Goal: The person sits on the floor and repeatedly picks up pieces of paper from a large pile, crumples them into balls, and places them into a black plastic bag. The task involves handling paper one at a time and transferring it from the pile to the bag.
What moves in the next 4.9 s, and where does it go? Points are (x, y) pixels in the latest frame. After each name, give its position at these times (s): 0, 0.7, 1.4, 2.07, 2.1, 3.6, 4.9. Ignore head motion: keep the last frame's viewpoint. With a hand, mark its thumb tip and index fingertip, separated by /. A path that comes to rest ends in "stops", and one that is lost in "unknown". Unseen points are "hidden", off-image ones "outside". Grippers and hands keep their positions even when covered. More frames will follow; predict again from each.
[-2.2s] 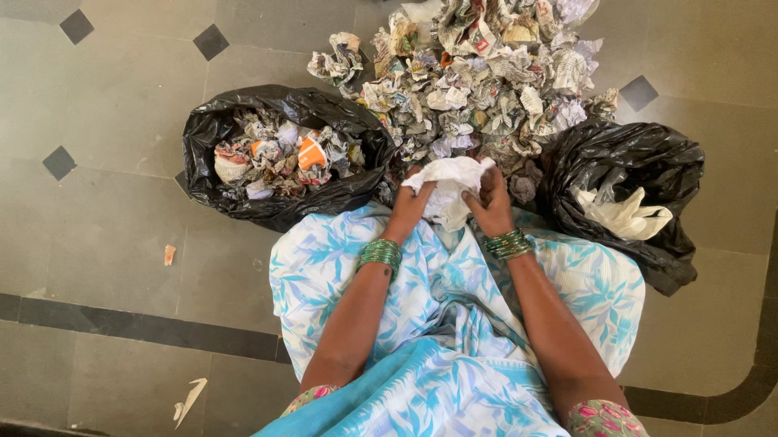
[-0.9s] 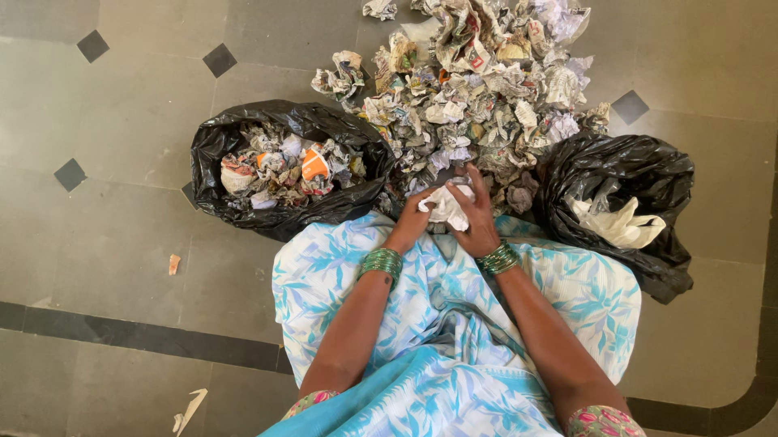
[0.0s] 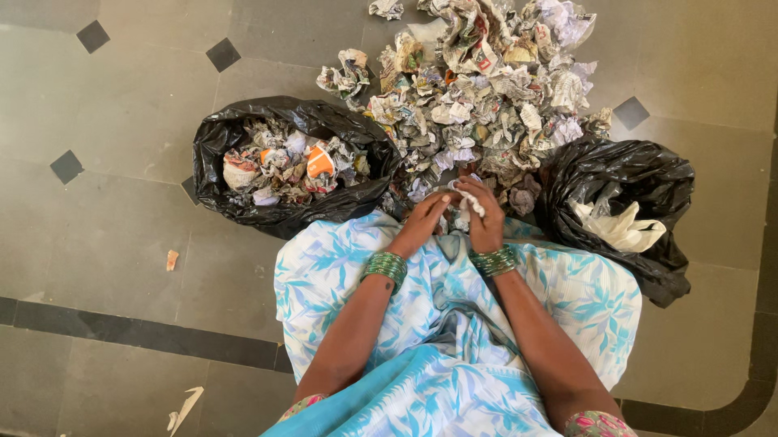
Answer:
white paper: (466, 200) (417, 203) (345, 170) (316, 153) (310, 154) (323, 138) (354, 157)
black plastic bag of paper balls: (295, 166) (295, 166) (287, 170) (274, 146) (274, 145) (266, 143) (290, 151)
left hand: (446, 201)/(456, 200) (410, 195)/(445, 190) (300, 136)/(298, 134) (264, 88)/(247, 44) (261, 89)/(244, 45) (213, 218)/(205, 186) (428, 194)/(421, 185)
right hand: (469, 200)/(460, 185) (420, 210)/(417, 183) (344, 173)/(348, 174) (316, 180)/(306, 129) (311, 183)/(298, 134) (332, 172)/(314, 133) (464, 224)/(475, 183)

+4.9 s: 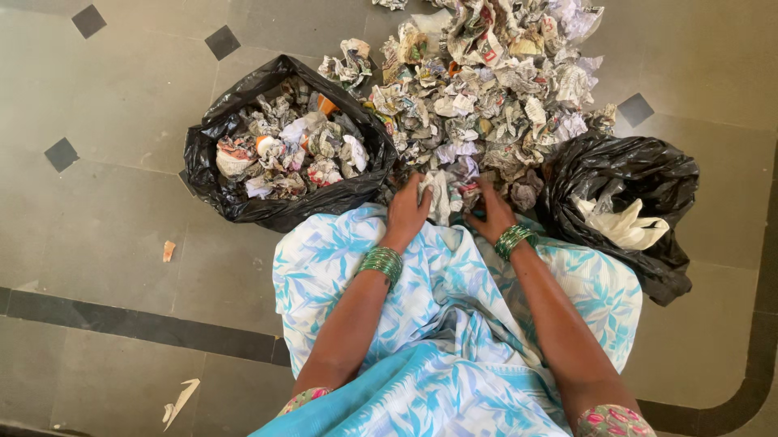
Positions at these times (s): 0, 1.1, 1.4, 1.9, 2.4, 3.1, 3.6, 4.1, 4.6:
long newspaper strip: (440, 197) (486, 193) (494, 181) (493, 176) (497, 180) (474, 177) (445, 193) (454, 207) (445, 198)
left hand: (430, 187)/(423, 178) (459, 218)/(452, 190) (432, 184)/(428, 183) (410, 172)/(405, 167) (392, 163)/(396, 164) (417, 179)/(419, 178) (434, 186)/(432, 161) (459, 212)/(461, 182) (439, 192)/(448, 185)
right hand: (466, 218)/(477, 177) (511, 164)/(511, 163) (556, 148)/(560, 151) (581, 150)/(569, 158) (597, 152)/(585, 165) (521, 173)/(514, 159) (434, 225)/(455, 175) (469, 220)/(458, 202) (455, 199)/(450, 172)

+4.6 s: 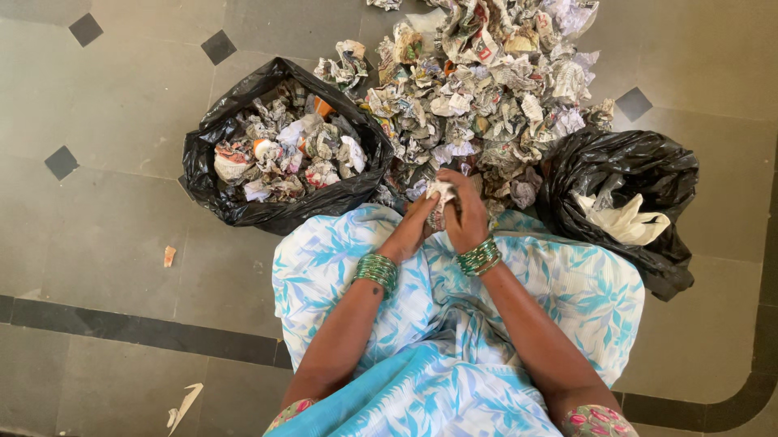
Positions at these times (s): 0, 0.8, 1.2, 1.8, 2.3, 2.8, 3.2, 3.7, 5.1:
long newspaper strip: (440, 202) (434, 190) (417, 194) (444, 196) (405, 199) (410, 199) (410, 200) (439, 185) (312, 103)
left hand: (434, 196)/(443, 188) (430, 186)/(441, 176) (419, 185)/(428, 177) (426, 184)/(443, 175) (392, 174)/(428, 172) (409, 188)/(420, 186) (395, 179)/(410, 169) (397, 190)/(399, 180) (339, 221)/(341, 213)
right hand: (450, 203)/(444, 175) (440, 196)/(440, 181) (415, 215)/(415, 183) (451, 177)/(445, 186) (405, 189)/(397, 160) (413, 194)/(407, 172) (397, 216)/(398, 185) (429, 169)/(421, 180) (358, 173)/(341, 145)

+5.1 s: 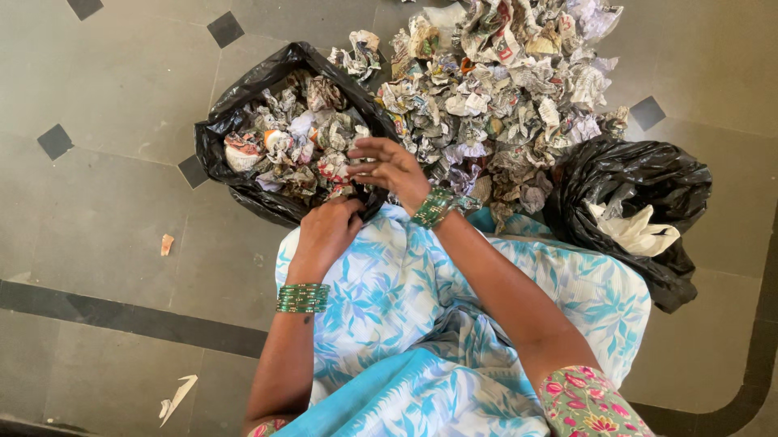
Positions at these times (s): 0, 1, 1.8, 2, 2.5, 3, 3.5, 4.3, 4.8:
newspaper piece with teal and red print: hidden (465, 207) (482, 190) (468, 191) (473, 188) (483, 194) (463, 183) (454, 177) (461, 181)
black plastic bag of paper balls: (295, 136) (311, 139) stops
left hand: (356, 220)/(359, 211) (466, 219)/(454, 185) (458, 193)/(446, 180) (467, 208)/(447, 174) (467, 203)/(452, 180) (461, 209)/(454, 183) (450, 196)/(446, 179) (437, 175)/(431, 168) (449, 181)/(438, 171)
right hand: (377, 171)/(362, 141) (473, 218)/(480, 198) (498, 194)/(510, 185) (479, 204)/(490, 198) (487, 200)/(511, 179) (525, 183)/(519, 185) (484, 205)/(486, 198) (486, 222)/(486, 216) (486, 211)/(481, 195)

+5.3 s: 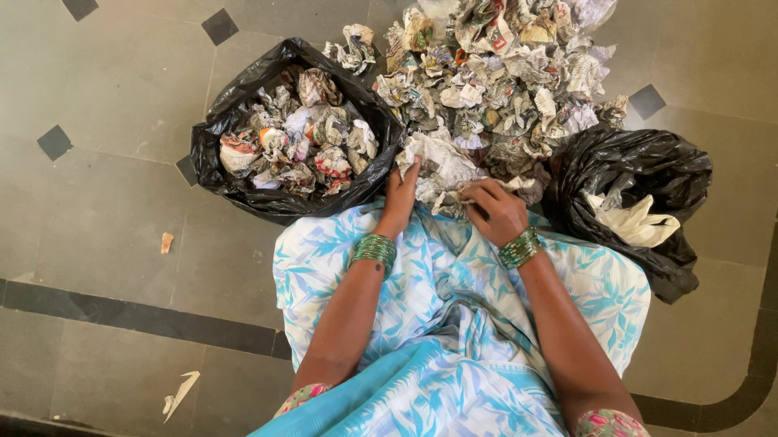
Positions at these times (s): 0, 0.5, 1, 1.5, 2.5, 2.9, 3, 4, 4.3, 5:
newspaper piece with teal and red print: (441, 172) (446, 182) (457, 187) (480, 183) (456, 193) (450, 185) (466, 177) (443, 168) (459, 181) (438, 164)
left hand: (416, 161)/(417, 164) (420, 168)/(424, 166) (426, 164)/(421, 164) (447, 178)/(442, 174) (417, 163)/(418, 164) (413, 157)/(410, 149) (426, 166)/(407, 144) (446, 196)/(445, 175) (442, 182)/(447, 173) (455, 195)/(426, 181)
right hand: (468, 208)/(467, 198) (480, 191)/(483, 178) (485, 173)/(490, 170) (522, 166)/(519, 164) (494, 177)/(494, 187) (474, 198)/(475, 182) (495, 178)/(496, 163) (444, 218)/(454, 169) (488, 190)/(485, 165) (422, 235)/(435, 175)

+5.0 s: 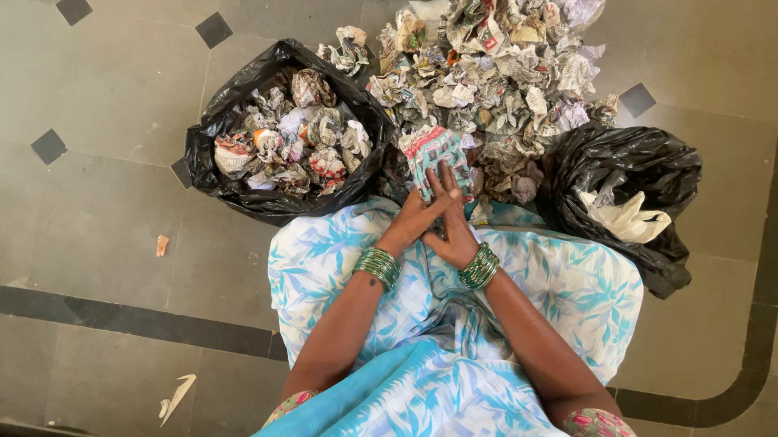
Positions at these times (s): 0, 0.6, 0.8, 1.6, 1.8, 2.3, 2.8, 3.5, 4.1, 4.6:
newspaper piece with teal and red print: (435, 163) (449, 193) (453, 215) (449, 171) (445, 166) (440, 201) (428, 193) (437, 190) (423, 203) (425, 200)
left hand: (453, 193)/(423, 179) (443, 190)/(391, 134) (463, 239)/(473, 177) (453, 229)/(444, 171) (433, 203)/(426, 165) (417, 181)/(435, 188) (418, 179)/(427, 170) (432, 188)/(437, 179) (424, 184)/(425, 193) (424, 186)/(434, 184)
right hand: (420, 233)/(433, 173) (469, 210)/(468, 184) (465, 221)/(460, 195) (444, 213)/(460, 172) (466, 198)/(460, 176) (448, 195)/(461, 186) (441, 192)/(442, 181) (451, 190)/(455, 183) (429, 200)/(432, 204) (434, 194)/(436, 176)

